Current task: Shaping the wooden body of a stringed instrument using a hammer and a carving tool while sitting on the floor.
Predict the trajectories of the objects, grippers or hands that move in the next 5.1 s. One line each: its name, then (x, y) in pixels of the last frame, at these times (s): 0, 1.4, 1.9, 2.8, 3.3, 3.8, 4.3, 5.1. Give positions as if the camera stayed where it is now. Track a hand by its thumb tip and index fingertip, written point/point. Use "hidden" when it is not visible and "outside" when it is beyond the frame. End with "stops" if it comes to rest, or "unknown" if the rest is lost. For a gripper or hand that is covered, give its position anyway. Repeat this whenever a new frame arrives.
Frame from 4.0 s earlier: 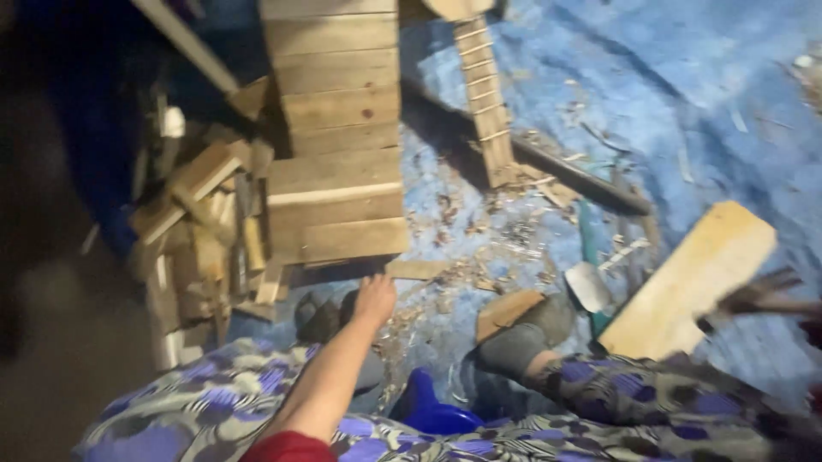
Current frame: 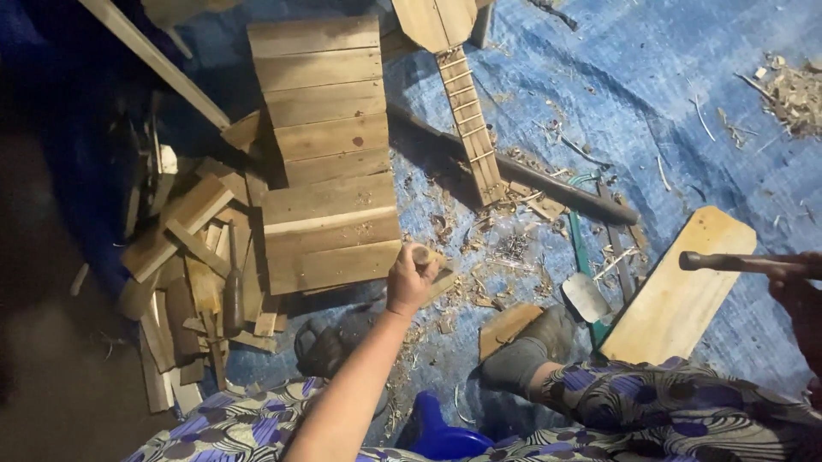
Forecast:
claw hammer: (764, 266) (465, 304) (451, 314) (400, 406) (438, 365) (526, 308) (530, 315) (524, 315)
yellow-handled chisel: (423, 258) hidden hidden (415, 257) (405, 253) (343, 231) (346, 220) (346, 220)
left hand: (437, 260)/(422, 248) (448, 262)/(447, 253) (455, 263)/(442, 251) (432, 257)/(421, 249) (414, 243)/(403, 250) (328, 238)/(342, 243) (437, 315)/(422, 288) (431, 290)/(437, 289)
right hand: (774, 278)/(781, 260) (470, 335)/(475, 299) (457, 345)/(459, 305) (412, 435)/(406, 388) (446, 391)/(442, 345) (512, 341)/(522, 306) stops

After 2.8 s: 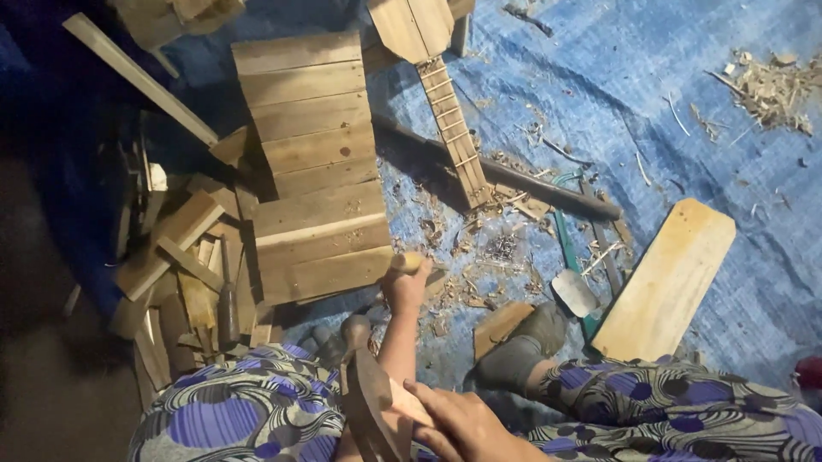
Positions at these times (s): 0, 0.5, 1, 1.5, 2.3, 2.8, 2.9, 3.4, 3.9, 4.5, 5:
claw hammer: (405, 404) (440, 364) (520, 303) (525, 310) (520, 310) (517, 308) (515, 308) (484, 308) (461, 313) (477, 295) (469, 290)
yellow-handled chisel: (410, 263) (400, 260) (337, 241) (342, 230) stops
dark-handled chisel: (227, 302) (227, 302) (227, 302) (227, 302) (227, 302) (227, 302) (227, 302) (227, 302) (227, 302) (227, 302) (216, 322)
small flat wood piece: (434, 275) (434, 275) (434, 275) (434, 275) (447, 286) (441, 283) (441, 283) (443, 283) (437, 274) (434, 294) (434, 294)
left hand: (426, 263)/(415, 256) (408, 250)/(398, 257) (323, 250)/(337, 255) (435, 321)/(417, 295) (426, 297)/(432, 295) (426, 286)/(426, 292) (425, 285)/(427, 291) (428, 285)/(429, 292) (425, 273)/(422, 283) (274, 269)/(267, 268) (240, 307)/(230, 319)
right hand: (418, 432)/(410, 386) (448, 388)/(443, 343) (509, 336)/(517, 302) (513, 337)/(522, 302) (509, 337)/(519, 303) (505, 336)/(513, 302) (504, 336)/(511, 303) (478, 310)/(472, 309) (454, 310)/(453, 316) (477, 294)/(470, 305) (466, 293)/(460, 300)

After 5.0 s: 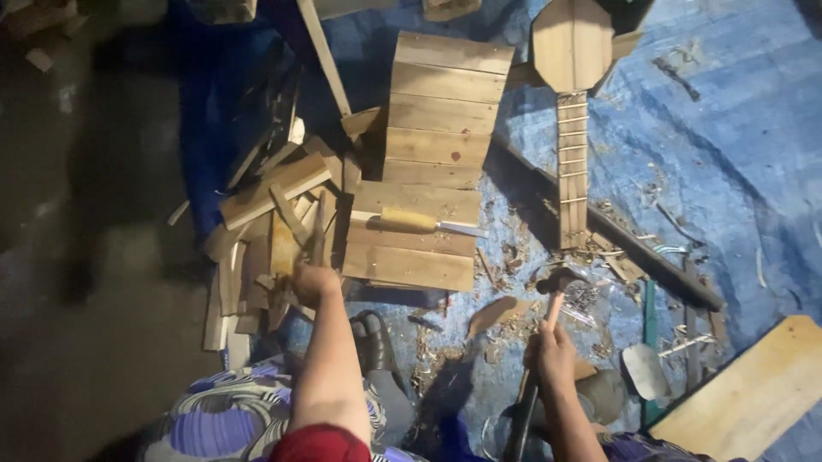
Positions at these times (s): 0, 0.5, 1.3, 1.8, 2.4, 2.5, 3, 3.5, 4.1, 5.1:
claw hammer: (550, 323) (614, 327) (656, 351) (641, 360) (651, 362) (648, 362) (575, 363) (567, 359) (538, 366) (516, 399)
dark-handled chisel: (306, 267) (483, 222) (544, 292) (539, 293) (548, 294) (550, 296) (547, 299) (554, 303) (562, 308) (531, 288)
left hand: (322, 259)/(309, 267) (474, 201)/(454, 193) (547, 299)/(526, 283) (543, 300)/(528, 289) (550, 301)/(539, 293) (550, 301)/(541, 291) (548, 304)/(544, 297) (562, 314)/(551, 292) (563, 302)/(546, 299) (522, 289)/(515, 289)
right hand: (547, 325)/(537, 330) (600, 321)/(597, 327) (634, 348)/(635, 343) (623, 371)/(633, 339) (630, 378)/(649, 341) (629, 378)/(649, 340) (571, 387)/(584, 345) (557, 393)/(578, 353) (537, 403)/(553, 358) (526, 437)/(528, 386)

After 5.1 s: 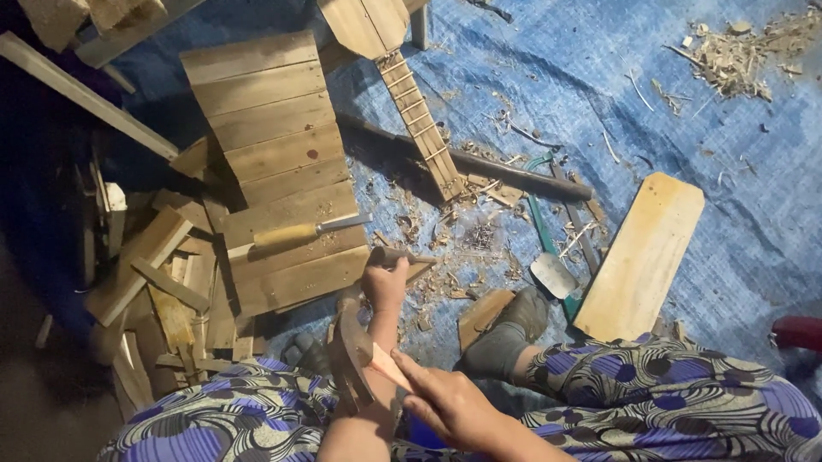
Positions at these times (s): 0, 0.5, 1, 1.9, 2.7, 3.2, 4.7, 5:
claw hammer: (389, 370) (390, 369) (390, 368) (388, 369) (399, 334) (390, 331) (392, 339) (414, 310)
dark-handled chisel: (392, 258) (387, 258) (390, 257) (395, 259) (401, 262) (402, 261) (400, 260) (408, 262)
left hand: (401, 260)/(396, 262) (398, 259)/(392, 262) (401, 259)/(396, 260) (405, 260)/(397, 261) (418, 266)/(406, 262) (420, 263)/(408, 255) (418, 263)/(405, 263) (423, 265)/(416, 263)
right hand: (408, 399)/(396, 352) (408, 400)/(397, 352) (408, 401)/(398, 353) (407, 402)/(395, 356) (414, 368)/(409, 319) (405, 365)/(401, 317) (412, 383)/(403, 332) (423, 350)/(420, 303)

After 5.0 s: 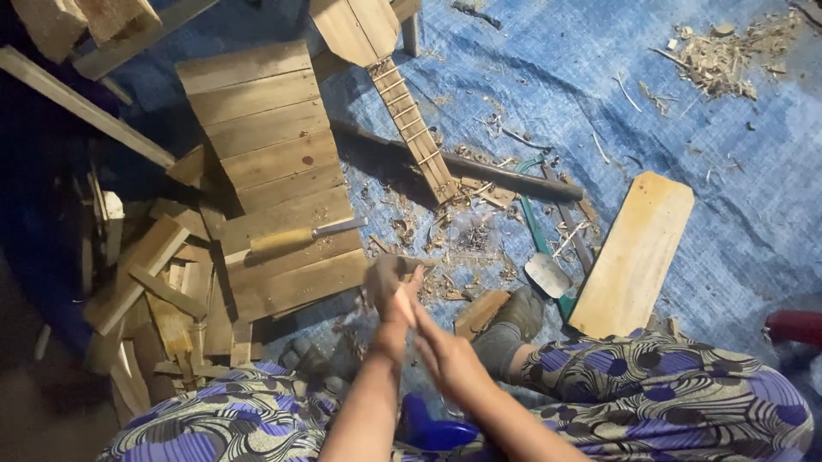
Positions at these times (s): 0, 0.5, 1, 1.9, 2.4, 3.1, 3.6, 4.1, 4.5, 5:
claw hammer: (408, 312) (388, 339) (386, 339) (386, 335) (384, 349) (381, 350) (380, 350) (389, 357) (402, 308) (402, 312)
dark-handled chisel: (403, 266) (402, 263) (399, 263) (399, 260) (391, 259) (386, 257) (393, 260) stops
left hand: (418, 268)/(411, 266) (420, 266)/(408, 261) (416, 265)/(404, 262) (414, 264)/(405, 262) (406, 263)/(397, 264) (403, 258)/(393, 254) (409, 261)/(398, 258) (395, 284)/(389, 286) (413, 257)/(408, 253) (418, 255)/(403, 261)
right hand: (418, 351)/(414, 305) (406, 377)/(396, 328) (406, 376)/(395, 331) (403, 373)/(396, 326) (403, 383)/(393, 336) (398, 385)/(390, 337) (397, 386)/(388, 337) (403, 392)/(400, 343) (411, 347)/(411, 303) (412, 345)/(412, 303)

